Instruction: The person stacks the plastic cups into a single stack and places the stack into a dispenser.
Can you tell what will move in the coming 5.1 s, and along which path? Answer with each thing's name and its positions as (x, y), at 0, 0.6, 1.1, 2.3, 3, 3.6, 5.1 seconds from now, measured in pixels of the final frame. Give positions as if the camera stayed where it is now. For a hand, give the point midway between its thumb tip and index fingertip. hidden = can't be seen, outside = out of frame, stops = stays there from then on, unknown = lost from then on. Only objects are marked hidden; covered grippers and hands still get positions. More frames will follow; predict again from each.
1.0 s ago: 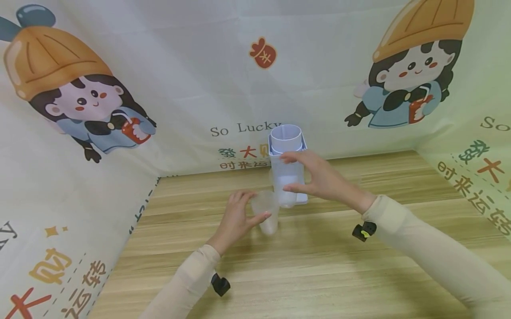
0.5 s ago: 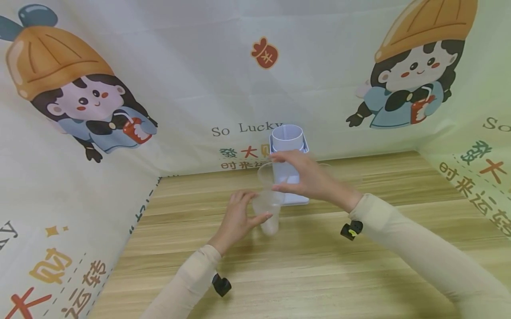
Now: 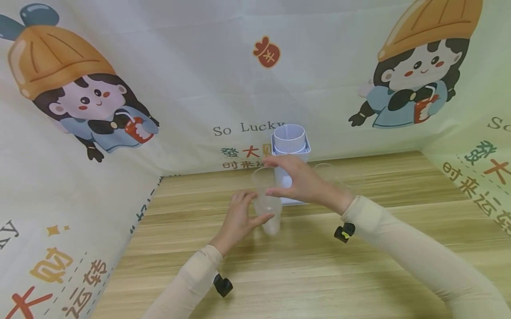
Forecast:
clear plastic cup: (267, 187) (267, 198) (268, 203) (268, 204) hidden hidden hidden
right hand: (258, 177) (258, 190) (259, 194) (263, 195) (293, 198) (309, 195) (338, 174)

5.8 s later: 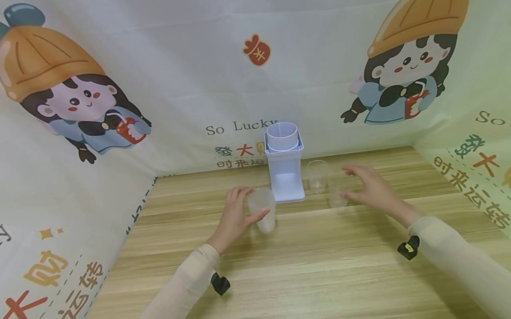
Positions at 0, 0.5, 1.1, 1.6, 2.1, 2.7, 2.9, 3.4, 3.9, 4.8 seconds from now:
clear plastic cup: (339, 189) (329, 197) (304, 208) (291, 210) (288, 198) (286, 185) (282, 182) (270, 181) (260, 185) (260, 197)
right hand: (329, 179) (319, 188) (293, 196) (283, 196) (280, 187) (279, 174) (278, 170) (266, 168) (254, 171) (253, 189)

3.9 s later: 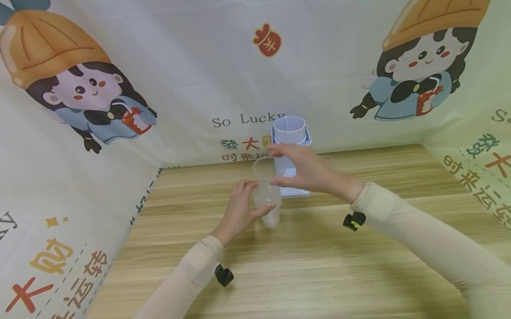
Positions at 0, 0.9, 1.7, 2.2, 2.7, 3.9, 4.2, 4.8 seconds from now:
clear plastic cup: (267, 180) (267, 192) (267, 196) hidden hidden hidden hidden hidden
clear plastic cup: (324, 163) (324, 163) (324, 163) (324, 163) (324, 163) (326, 172) (325, 173) (328, 178)
right hand: (261, 166) (259, 184) (262, 187) (287, 193) (308, 194) (314, 161) (314, 161) (319, 168)

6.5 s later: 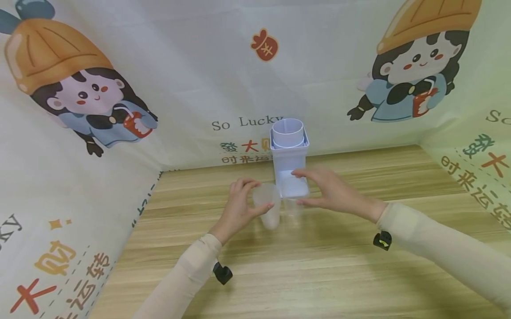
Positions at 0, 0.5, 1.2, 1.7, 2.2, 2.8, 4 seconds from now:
stack of translucent plastic cups: (267, 206) (268, 205) (268, 207) (268, 207) (268, 206) (268, 204) (282, 195)
clear plastic cup: (294, 198) (287, 177) (265, 182) (265, 191) (266, 197) hidden hidden
left hand: (260, 192) (260, 192) (260, 192) (260, 193) (259, 196) (258, 201) (271, 191)
right hand: (287, 186) (281, 168) (260, 171) (259, 182) (259, 188) (262, 190) (278, 180)

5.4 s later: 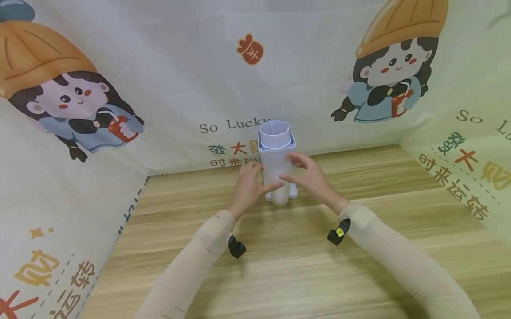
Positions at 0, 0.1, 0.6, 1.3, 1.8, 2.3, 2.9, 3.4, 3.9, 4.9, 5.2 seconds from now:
stack of translucent plastic cups: (277, 179) (277, 175) (276, 158) (273, 138) (272, 127) (273, 116) (272, 107) (273, 105) (271, 108) (273, 117) (274, 122)
left hand: (268, 175) (268, 172) (267, 156) (263, 135) (262, 125) (264, 113) (263, 105) (262, 102) (259, 106) (261, 115) (262, 120)
right hand: (276, 164) (276, 161) (275, 145) (270, 123) (268, 112) (269, 99) (269, 92) (270, 91) (268, 94) (270, 105) (271, 110)

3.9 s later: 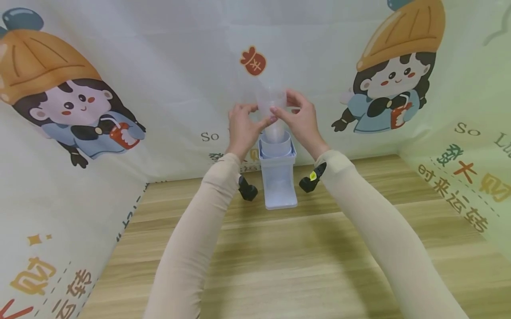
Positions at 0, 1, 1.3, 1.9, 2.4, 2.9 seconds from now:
stack of translucent plastic cups: (273, 117) (275, 126) (276, 131) (275, 135) (275, 138) (276, 140)
left hand: (261, 114) (262, 124) (263, 128) (263, 134) stops
right hand: (269, 103) (272, 113) (272, 119) (272, 125) (273, 129) (273, 131)

